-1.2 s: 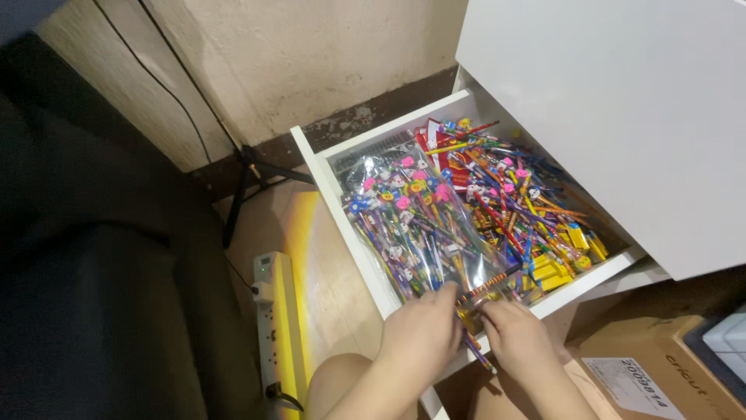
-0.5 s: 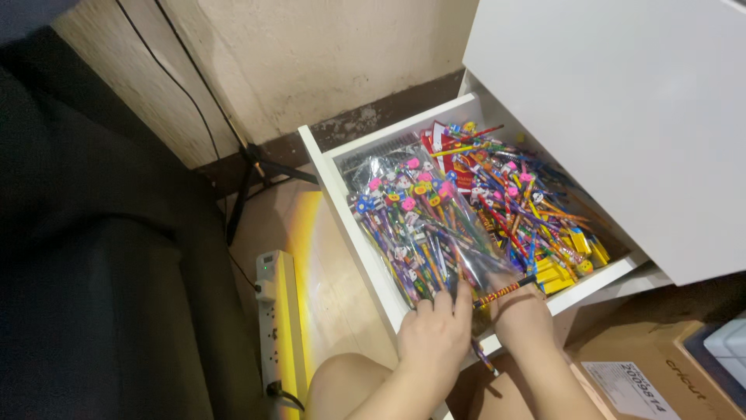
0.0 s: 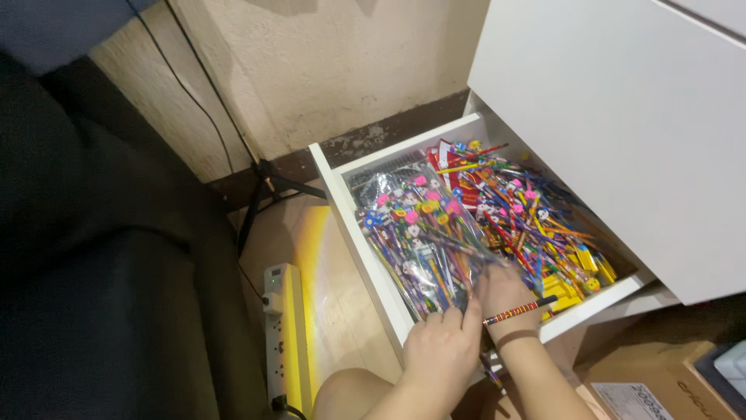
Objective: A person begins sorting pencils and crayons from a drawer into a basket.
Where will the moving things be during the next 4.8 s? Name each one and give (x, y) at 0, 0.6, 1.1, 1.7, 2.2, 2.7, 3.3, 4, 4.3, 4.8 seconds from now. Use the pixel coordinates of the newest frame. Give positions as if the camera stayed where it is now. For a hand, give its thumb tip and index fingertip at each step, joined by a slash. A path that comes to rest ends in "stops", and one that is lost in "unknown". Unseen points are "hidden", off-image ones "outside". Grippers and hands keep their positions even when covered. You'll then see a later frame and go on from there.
orange and black patterned pencil: (508, 314) (547, 360) (552, 364) outside (370, 240) (408, 271) (432, 284) outside (553, 357) (478, 189)
pencil with pink eraser topper: (472, 251) (485, 292) (516, 343) outside (377, 263) (416, 295) (432, 307) outside (563, 366) (485, 173)
white pencil with yellow topper: hidden hidden (483, 284) (483, 284) (483, 284) (490, 304) outside outside (570, 371) (467, 172)
clear plastic bag of pencils: (431, 243) (441, 257) (443, 268) (444, 274) (450, 267) (439, 272) (439, 272) (439, 272) (439, 272) (432, 253)
left hand: (467, 333)/(474, 306) (511, 368)/(505, 358) (525, 393)/(512, 386) outside (396, 272)/(406, 238) (430, 289)/(434, 282) (456, 302)/(471, 297) outside (524, 364)/(530, 322) (474, 342)/(467, 297)
right hand: (488, 281)/(487, 289) (511, 362)/(528, 342) unknown

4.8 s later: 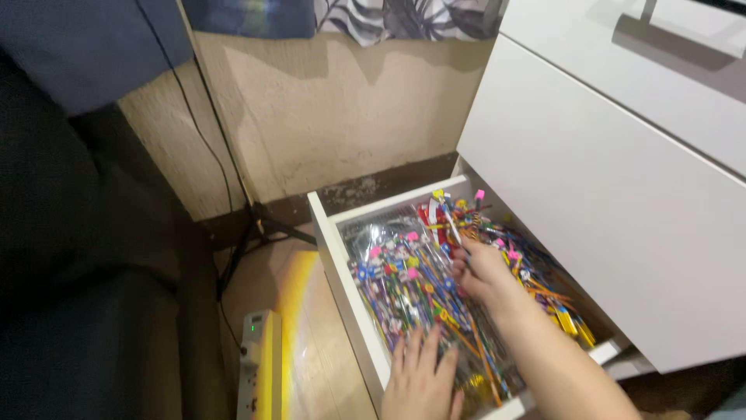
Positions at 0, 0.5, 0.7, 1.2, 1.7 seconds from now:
orange and black patterned pencil: (464, 247) (409, 199) hidden hidden hidden
pencil with pink eraser topper: (471, 233) (426, 197) (445, 212) (430, 211) (430, 211)
white pencil with yellow topper: (455, 231) (424, 198) (460, 214) hidden hidden
clear plastic bag of pencils: (422, 309) (414, 293) stops
left hand: (461, 405)/(455, 356) (453, 354)/(443, 361) (465, 353)/(447, 358) (456, 358)/(447, 361) (449, 390)/(448, 360)
right hand: (463, 243)/(464, 251) (421, 203)/(420, 208) (462, 231)/(454, 225) (475, 261)/(466, 258) (468, 259)/(470, 247)

